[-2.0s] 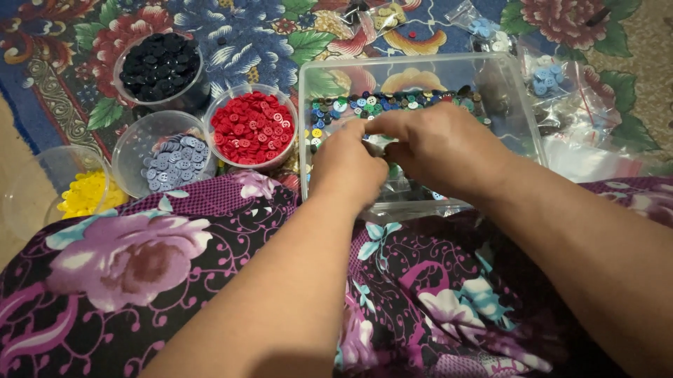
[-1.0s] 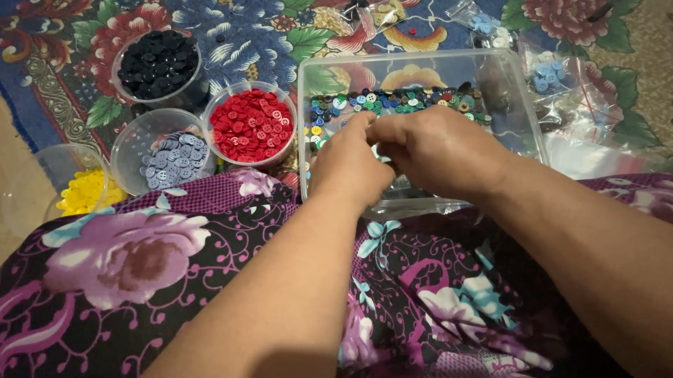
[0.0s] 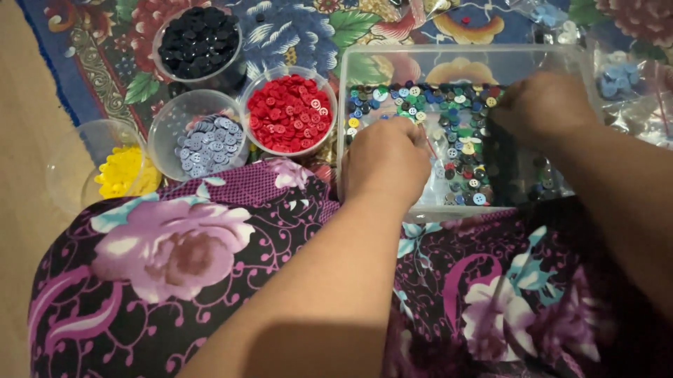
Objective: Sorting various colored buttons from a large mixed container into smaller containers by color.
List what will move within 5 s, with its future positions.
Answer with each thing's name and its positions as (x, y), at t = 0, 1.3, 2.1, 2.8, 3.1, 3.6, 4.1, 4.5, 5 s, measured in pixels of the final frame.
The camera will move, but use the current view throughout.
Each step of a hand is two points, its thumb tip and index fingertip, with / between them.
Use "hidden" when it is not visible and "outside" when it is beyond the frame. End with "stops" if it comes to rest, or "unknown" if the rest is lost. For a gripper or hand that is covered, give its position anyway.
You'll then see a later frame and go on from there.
small clear zip bag with green buttons: (427, 145) (423, 134) (428, 131) (422, 130) (423, 127) (421, 140) (425, 144) (420, 135) (415, 125)
green button: hidden hidden hidden (443, 94) (427, 108) hidden hidden hidden hidden
green button: hidden hidden hidden hidden hidden hidden hidden (449, 97) (435, 87)
left hand: (421, 143)/(421, 147) (416, 136)/(405, 118) (416, 151)/(413, 137) (410, 145)/(407, 132) (413, 141)/(404, 128) (399, 159)/(395, 154) (403, 159)/(400, 154) (407, 151)/(401, 143) (410, 133)/(400, 121)
right hand: (503, 117)/(509, 108) (441, 95)/(435, 96) (450, 115)/(436, 110) (452, 88)/(449, 95) (437, 100)/(442, 108) (457, 108)/(433, 87) (432, 123)/(429, 108) (456, 103)/(458, 108) (448, 92)/(447, 95)

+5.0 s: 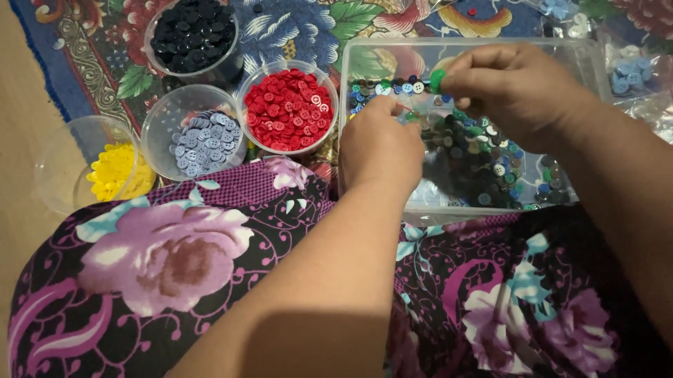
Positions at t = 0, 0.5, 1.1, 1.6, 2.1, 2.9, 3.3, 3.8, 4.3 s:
green button: (437, 80) (425, 100) hidden hidden hidden hidden hidden hidden hidden
left hand: (411, 128)/(401, 116) (412, 134)/(407, 117) (414, 132)/(407, 118) (412, 133)/(406, 120) (413, 133)/(406, 119) (416, 134)/(407, 124) (413, 133)/(406, 123) (406, 132)/(408, 126) (417, 139)/(414, 126)
right hand: (452, 85)/(450, 89) (438, 105)/(439, 105) (477, 86)/(478, 83) (453, 120)/(453, 113) (435, 106)/(437, 108) (464, 107)/(455, 88) (444, 94)/(448, 96) (418, 109)/(416, 118) (486, 96)/(488, 90)

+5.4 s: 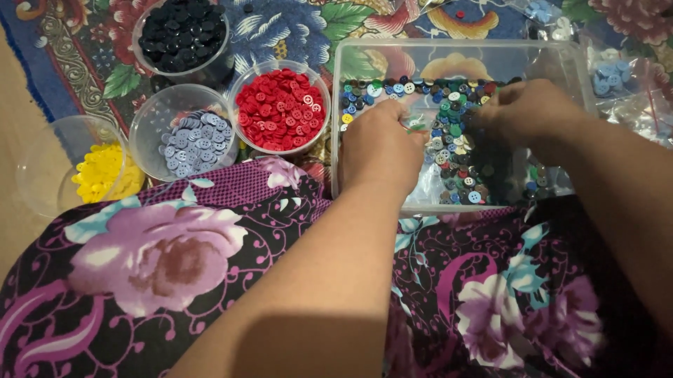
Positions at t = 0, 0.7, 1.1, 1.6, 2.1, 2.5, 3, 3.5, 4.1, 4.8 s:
small clear zip bag with green buttons: (417, 121) (418, 121) (415, 124) (420, 123) (417, 120) (417, 122) (420, 122) (413, 122) (404, 117) (408, 125)
green button: hidden (456, 90) (415, 120) hidden hidden hidden hidden hidden hidden hidden
left hand: (417, 137)/(407, 117) (417, 137)/(410, 110) (412, 138)/(408, 115) (417, 135)/(413, 107) (411, 140)/(407, 119) (414, 140)/(414, 103) (419, 138)/(414, 106) (403, 135)/(410, 119) (401, 136)/(394, 130) (406, 133)/(410, 129)
right hand: (480, 121)/(485, 121) (472, 81)/(472, 81) (429, 115)/(422, 111) (463, 139)/(464, 127) (436, 109)/(433, 106) (456, 101)/(460, 99) (476, 118)/(488, 108) (424, 130)/(417, 123) (396, 92)/(386, 79) (410, 123)/(420, 125)

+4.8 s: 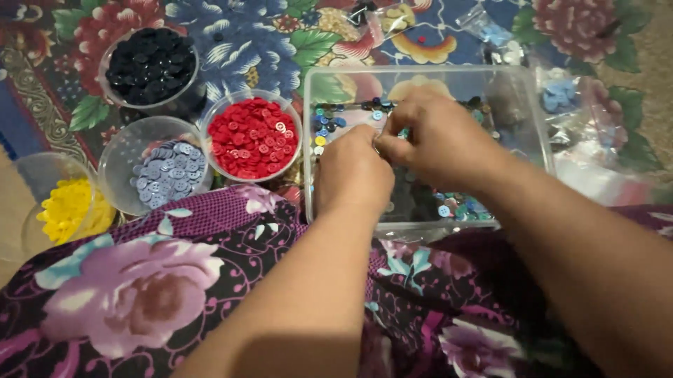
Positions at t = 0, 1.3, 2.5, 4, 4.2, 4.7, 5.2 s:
small clear zip bag with green buttons: (379, 145) (397, 159) (384, 158) (386, 162) (383, 162) (384, 163) (384, 172)
green button: hidden hidden (405, 91) (386, 122) (385, 122) (383, 127) (380, 142)
left hand: (377, 153)/(381, 148) (398, 160)/(403, 152) (389, 141)/(382, 148) (385, 145)/(380, 150) (377, 150)/(376, 150) (383, 142)/(375, 152) (376, 154)/(369, 155)
right hand: (380, 143)/(391, 145) (413, 131)/(410, 138) (415, 99)/(414, 96) (395, 116)/(393, 124) (395, 116)/(394, 124) (397, 122)/(395, 123) (393, 145)/(394, 143)

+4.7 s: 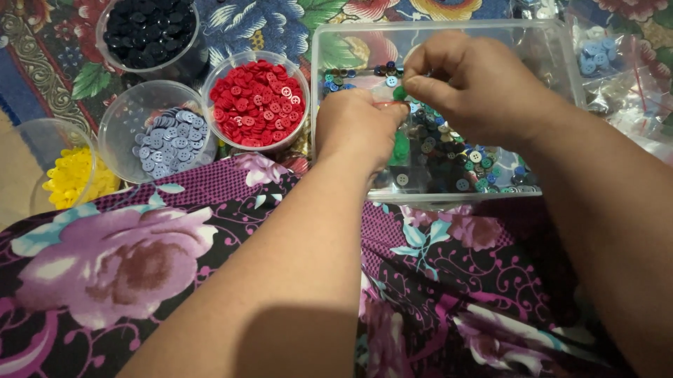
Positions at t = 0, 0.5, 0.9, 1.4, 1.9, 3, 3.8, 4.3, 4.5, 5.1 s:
small clear zip bag with green buttons: (400, 134) (399, 145) (399, 147) (399, 130) (405, 138) (400, 131) (402, 122) stops
green button: (400, 93) (396, 111) (395, 111) (386, 95) hidden hidden hidden hidden hidden hidden
left hand: (399, 111)/(390, 123) (391, 125)/(383, 126) (391, 125)/(387, 131) (396, 105)/(386, 106) (401, 137)/(402, 139) (397, 144)/(388, 141) (413, 132)/(396, 138) (402, 134)/(401, 137) stops
right hand: (416, 87)/(412, 88) (410, 113)/(411, 112) (419, 113)/(406, 106) (413, 109)/(407, 110) (397, 118)/(411, 127) (411, 127)/(410, 125) (448, 105)/(445, 88) (461, 97)/(450, 87) (434, 104)/(429, 90) (459, 104)/(458, 88)

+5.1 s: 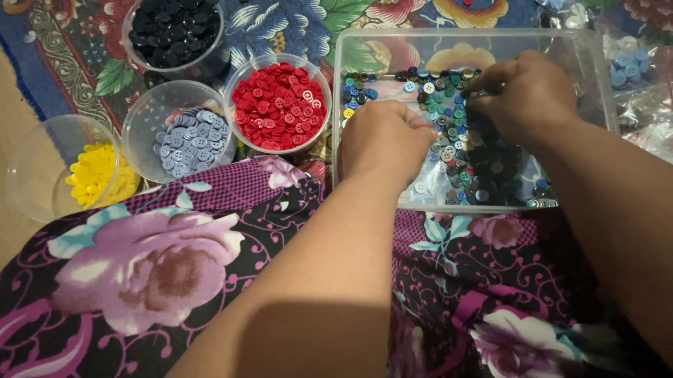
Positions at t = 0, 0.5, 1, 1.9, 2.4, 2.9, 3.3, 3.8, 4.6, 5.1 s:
small clear zip bag with green buttons: (423, 122) (424, 124) (415, 122) (409, 110) (390, 120) (386, 121) (403, 118) (401, 120) (408, 118) (409, 131)
left hand: (426, 135)/(420, 139) (425, 134)/(417, 134) (414, 134)/(416, 136) (409, 125)/(403, 133) (384, 138)/(378, 139) (385, 139)/(384, 139) (403, 132)/(399, 130) (410, 132)/(402, 137) (415, 131)/(401, 134) (420, 149)/(403, 147)
right hand: (478, 107)/(477, 91) (447, 110)/(447, 109) (429, 130)/(413, 128) (488, 121)/(498, 117) (431, 168)/(413, 160) (409, 131)/(392, 113) (427, 119)/(425, 112) (408, 114)/(404, 121) (445, 147)/(438, 133) (423, 129)/(415, 128)

